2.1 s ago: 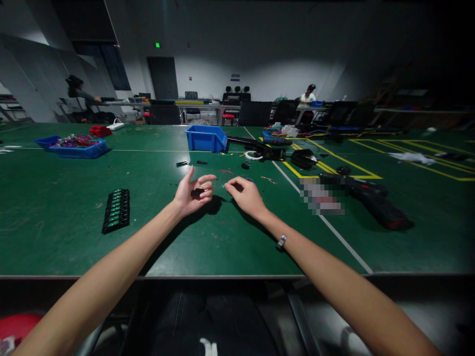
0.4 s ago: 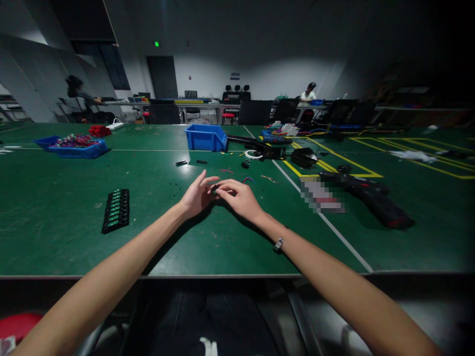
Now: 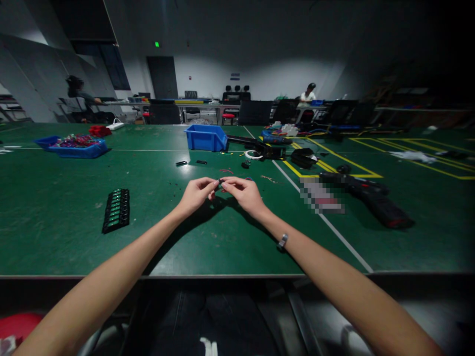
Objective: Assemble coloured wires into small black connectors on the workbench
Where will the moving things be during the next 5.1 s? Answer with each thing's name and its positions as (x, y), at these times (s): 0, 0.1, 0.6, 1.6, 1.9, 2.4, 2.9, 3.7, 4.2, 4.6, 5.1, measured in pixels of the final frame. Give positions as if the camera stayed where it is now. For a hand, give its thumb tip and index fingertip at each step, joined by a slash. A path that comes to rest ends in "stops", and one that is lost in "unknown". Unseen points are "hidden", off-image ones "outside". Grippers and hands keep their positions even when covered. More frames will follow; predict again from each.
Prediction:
left hand: (219, 182)/(221, 188) (219, 183)/(220, 188) (219, 185)/(219, 190) (217, 182)/(214, 195) (211, 178)/(210, 185) (216, 181)/(214, 188) (214, 179)/(213, 193) (215, 179)/(213, 192) (219, 185)/(219, 186) (220, 188)/(222, 183) (219, 185)/(218, 181)
right hand: (223, 184)/(222, 187) (224, 185)/(222, 186) (225, 185)/(222, 184) (221, 188)/(219, 187) (222, 186)/(220, 186) (224, 185)/(222, 185) (231, 177)/(230, 180) stops

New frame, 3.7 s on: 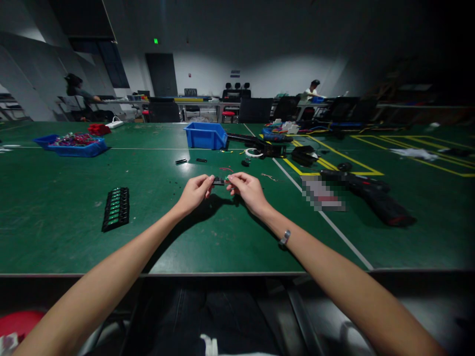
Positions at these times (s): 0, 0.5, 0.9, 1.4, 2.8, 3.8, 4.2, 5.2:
left hand: (215, 177)/(212, 191) (219, 183)/(219, 184) (220, 186)/(222, 181) (219, 183)/(217, 179) (218, 181)/(217, 179) (218, 183)/(221, 179) stops

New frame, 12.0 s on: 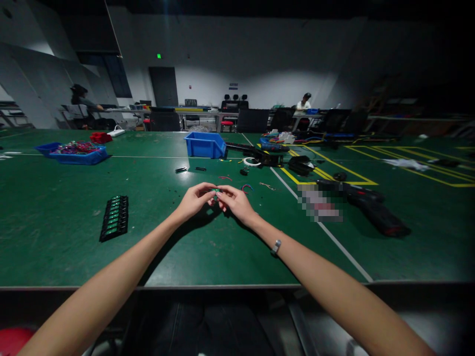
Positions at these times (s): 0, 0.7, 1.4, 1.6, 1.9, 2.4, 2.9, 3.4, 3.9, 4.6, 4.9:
tiny green circuit board: (216, 193) (215, 191) (215, 193) (215, 193) (214, 193) (215, 192) (215, 192) (213, 193) (212, 201) (211, 213) (211, 219)
left hand: (216, 193)/(219, 189) (216, 193)/(214, 188) (215, 196)/(217, 193) (215, 196)/(217, 193) (216, 196)/(216, 195) (216, 195)/(216, 195) (215, 195)/(216, 192) (211, 188)/(214, 187) (213, 191)/(214, 198) (206, 182)/(210, 194) (206, 184)/(207, 190)

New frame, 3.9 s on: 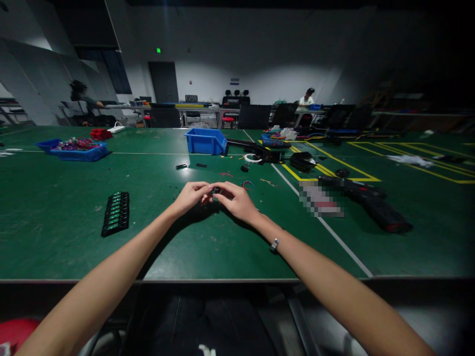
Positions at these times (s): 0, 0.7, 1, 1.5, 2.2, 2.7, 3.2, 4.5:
tiny green circuit board: (213, 197) (212, 209) (211, 215) (211, 215) (211, 215) (211, 215) (211, 215) hidden
left hand: (213, 187)/(215, 194) (206, 178)/(211, 190) (207, 180)/(208, 186) (199, 173)/(201, 192) unknown
right hand: (216, 196)/(211, 186) (216, 196)/(211, 186) (216, 195)/(211, 186) (217, 191)/(215, 189) (218, 189)/(216, 189) (219, 187)/(217, 189) stops

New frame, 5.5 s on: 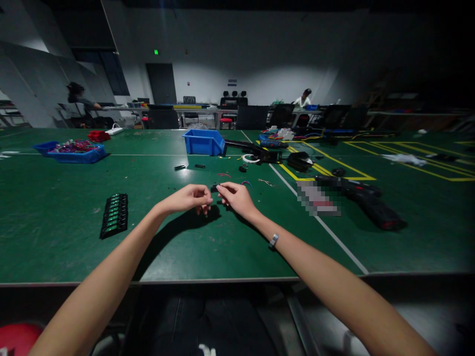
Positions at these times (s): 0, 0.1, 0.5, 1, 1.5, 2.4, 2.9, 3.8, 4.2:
tiny green circuit board: (212, 201) (211, 196) (206, 187) (209, 189) (209, 188) (207, 184) (208, 184) (212, 188) (213, 188)
left hand: (214, 202)/(210, 204) (213, 196)/(209, 200) (208, 186)/(206, 190) (208, 190)/(209, 189) (208, 187)/(210, 185) (208, 185)/(207, 184) (208, 186)/(209, 184) (212, 188)/(213, 189) (212, 189)/(212, 188)
right hand: (218, 187)/(216, 190) (218, 187)/(216, 189) (215, 192)/(213, 190) stops

